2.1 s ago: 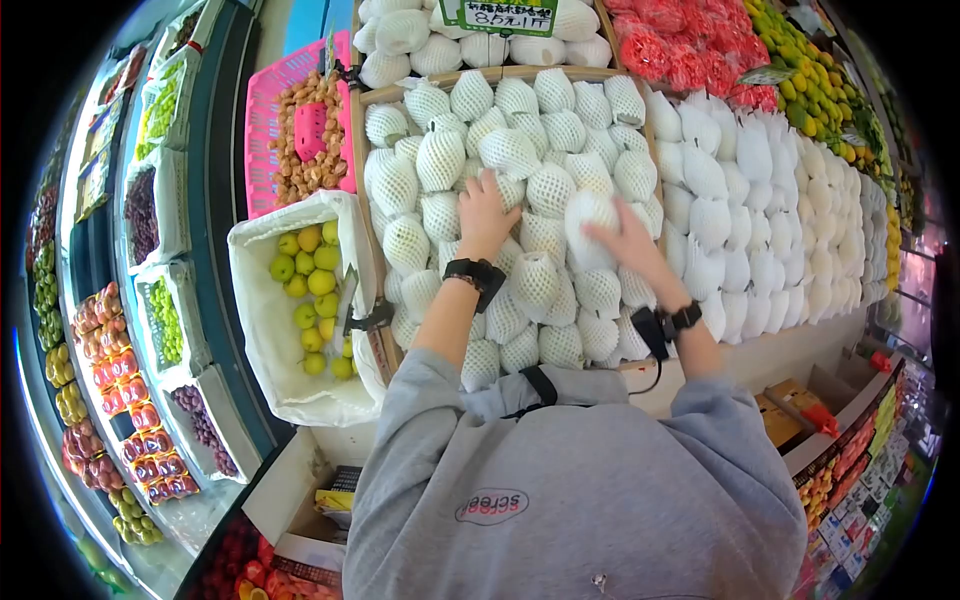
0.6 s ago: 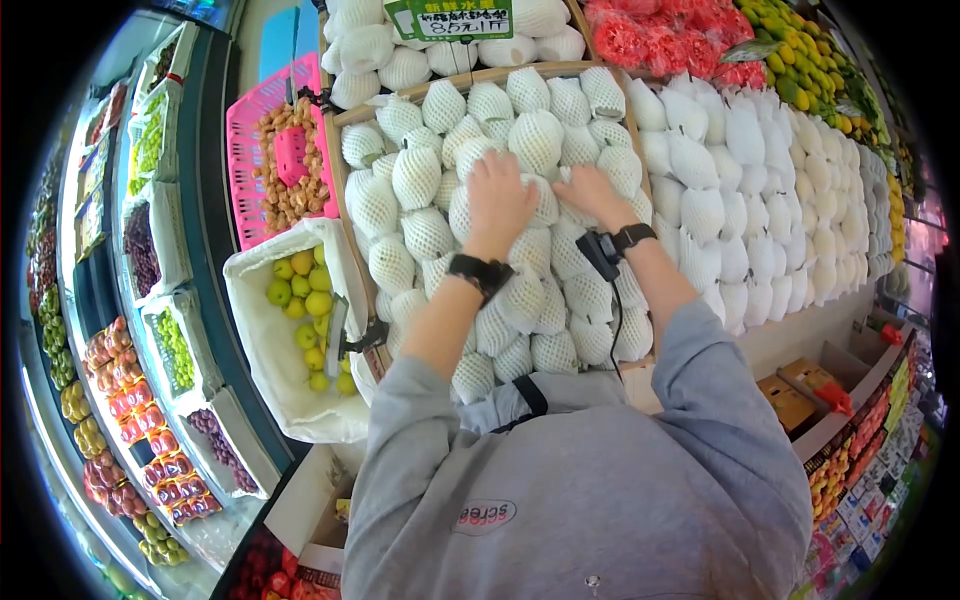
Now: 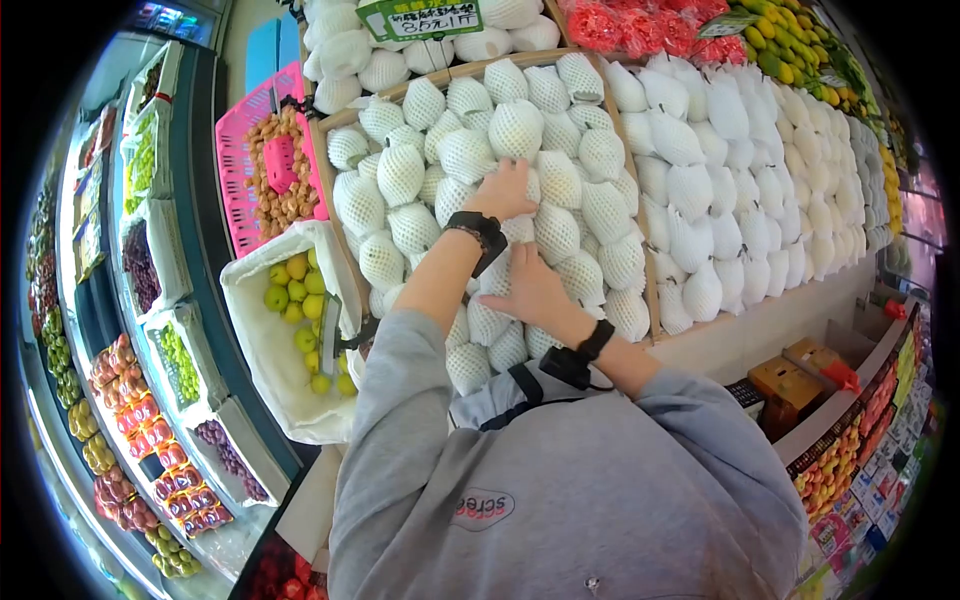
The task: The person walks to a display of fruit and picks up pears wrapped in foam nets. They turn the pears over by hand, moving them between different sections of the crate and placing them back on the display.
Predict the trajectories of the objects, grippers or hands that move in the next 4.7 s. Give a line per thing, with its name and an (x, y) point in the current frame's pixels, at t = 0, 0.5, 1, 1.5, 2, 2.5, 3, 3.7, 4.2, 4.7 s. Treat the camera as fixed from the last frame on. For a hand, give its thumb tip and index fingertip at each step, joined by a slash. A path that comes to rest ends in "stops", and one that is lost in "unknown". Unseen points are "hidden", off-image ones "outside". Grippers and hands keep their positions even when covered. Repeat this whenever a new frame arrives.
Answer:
left hand: (533, 207)/(520, 165) (534, 143)/(535, 111) (523, 161)/(520, 123) (471, 168)/(465, 140) (421, 173)/(397, 143) (427, 177)/(386, 153) (446, 377)/(438, 360) (531, 286)/(513, 255) (537, 258)/(508, 223) (542, 255)/(508, 225)
right hand: (484, 296)/(513, 259) (565, 107)/(590, 91) (533, 146)/(552, 112) (536, 152)/(553, 102) (548, 158)/(576, 114) (614, 236)/(644, 197) (569, 284)/(588, 247) (537, 250)/(567, 207) (557, 252)/(572, 212) (527, 317)/(545, 277)

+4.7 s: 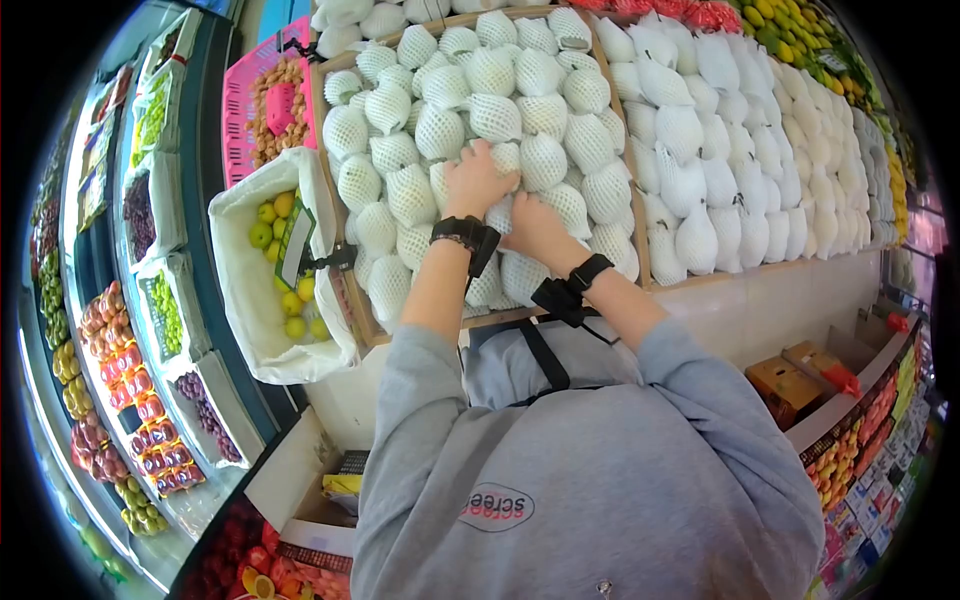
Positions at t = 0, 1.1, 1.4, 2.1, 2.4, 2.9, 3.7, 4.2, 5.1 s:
pear in white foam net: (497, 162) (449, 182) stops
pear in white foam net: (482, 280) (482, 280) (482, 280) (482, 280) (482, 280) (482, 280) (482, 280) (444, 283) (434, 287)
left hand: (519, 176)/(486, 147) (467, 199)/(447, 172) (471, 188)/(437, 165) (457, 200)/(426, 170) (458, 209)/(424, 173) (459, 181)/(444, 167) (414, 315)/(399, 299) (450, 298)/(418, 274) (398, 289)/(373, 273)
right hand: (500, 240)/(522, 200) (471, 143)/(492, 109) (466, 162)/(466, 138) (453, 184)/(453, 167) (442, 152)/(451, 143) (459, 159)/(448, 146) (474, 300)/(482, 269) (464, 304)/(480, 262) (429, 313)/(430, 285)

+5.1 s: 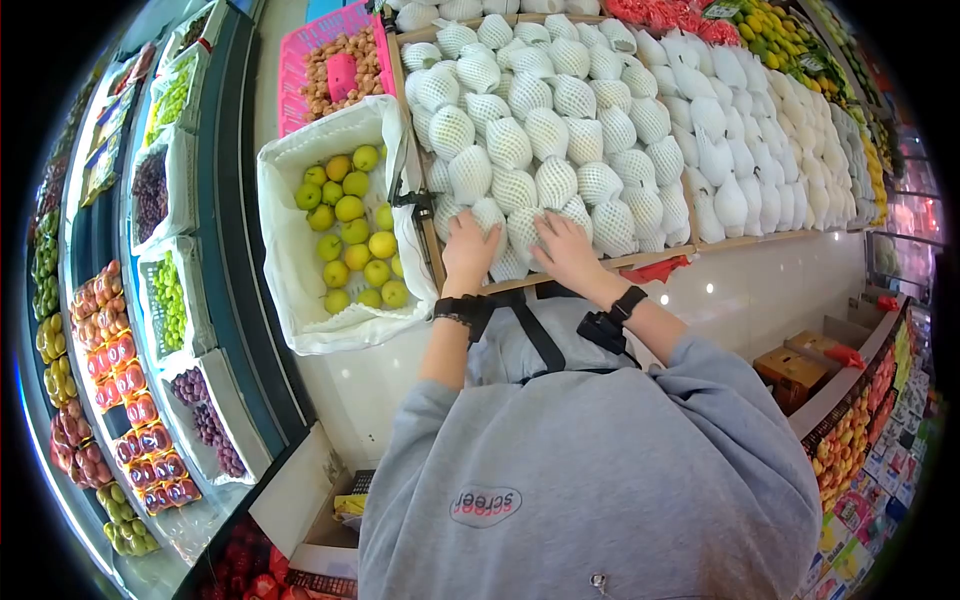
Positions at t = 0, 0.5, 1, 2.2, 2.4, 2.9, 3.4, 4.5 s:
pear in white foam net: (451, 132) (451, 132) (451, 132) (451, 132) (451, 132) (451, 132) (450, 125) (487, 157)
left hand: (498, 228)/(468, 213) (525, 248)/(517, 230) (537, 261)/(522, 230) (532, 226)/(522, 220) (532, 229)/(522, 223) (517, 208)/(508, 186) (471, 135)/(433, 120) (504, 191)/(429, 116)
right hand: (535, 247)/(539, 217) (535, 251)/(542, 225) (554, 254)/(554, 236) (552, 230)/(548, 214) (539, 247)/(536, 224) (527, 263)/(532, 226) (514, 250)/(530, 212) (543, 228)/(537, 183)

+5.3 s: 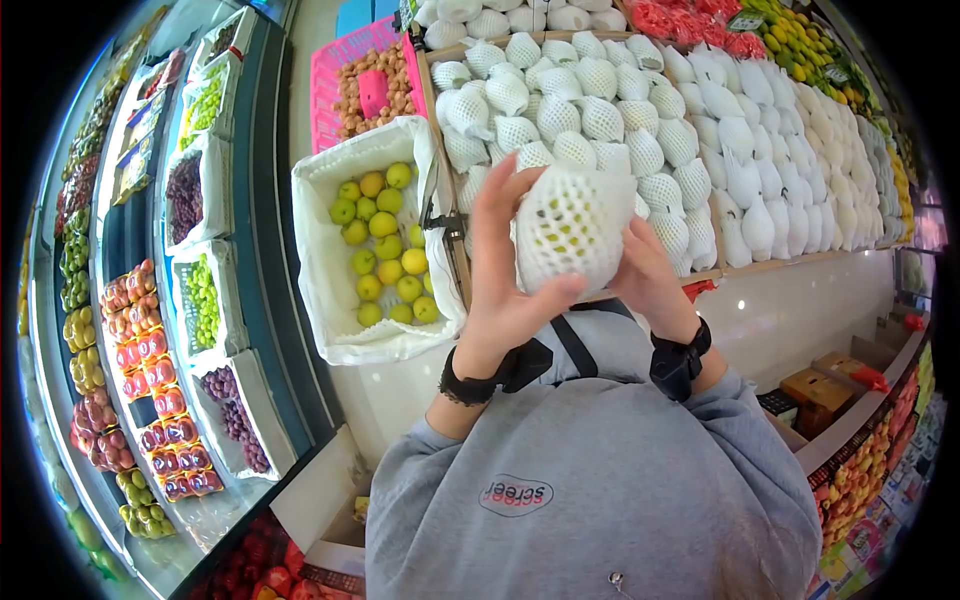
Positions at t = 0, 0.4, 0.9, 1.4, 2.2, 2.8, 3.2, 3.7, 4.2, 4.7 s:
pear in white foam net: (571, 229) (597, 227) (579, 212) (471, 151) (481, 152) stops
left hand: (593, 282)/(507, 158) (614, 269)/(564, 173) (596, 231)/(542, 176) (492, 154)/(452, 141) (502, 153)/(472, 135) (494, 157)/(458, 149) (504, 154)/(469, 138) (491, 167)/(449, 158) (518, 197)/(477, 185) (490, 169)/(453, 179)
right hand: (617, 234)/(576, 197) (630, 250)/(571, 209) (617, 179)/(569, 189) (590, 232)/(588, 231) (581, 258)/(579, 237) (579, 315)/(578, 293) (616, 315)/(615, 291) (623, 303)/(624, 282) (614, 278)/(611, 256) (626, 287)/(625, 269)

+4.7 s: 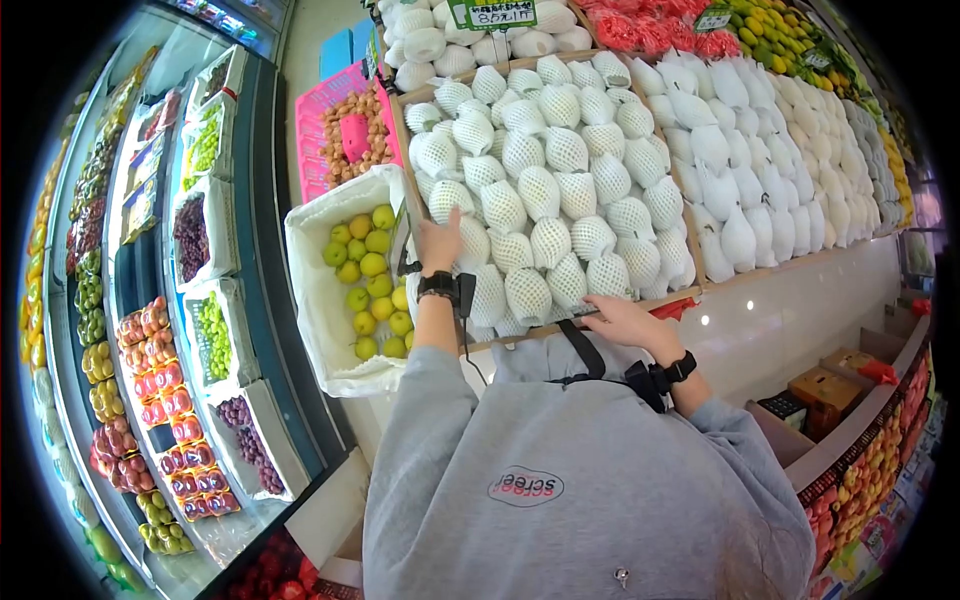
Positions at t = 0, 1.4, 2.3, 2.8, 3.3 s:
left hand: (459, 212)/(428, 222) (489, 241)/(453, 227) (498, 278)/(464, 276) (499, 281)/(460, 269) (510, 280)/(485, 261)
right hand: (586, 321)/(588, 302) (576, 333)/(578, 313) (594, 339)/(596, 323) (655, 286)/(656, 278) (629, 278)/(651, 240)

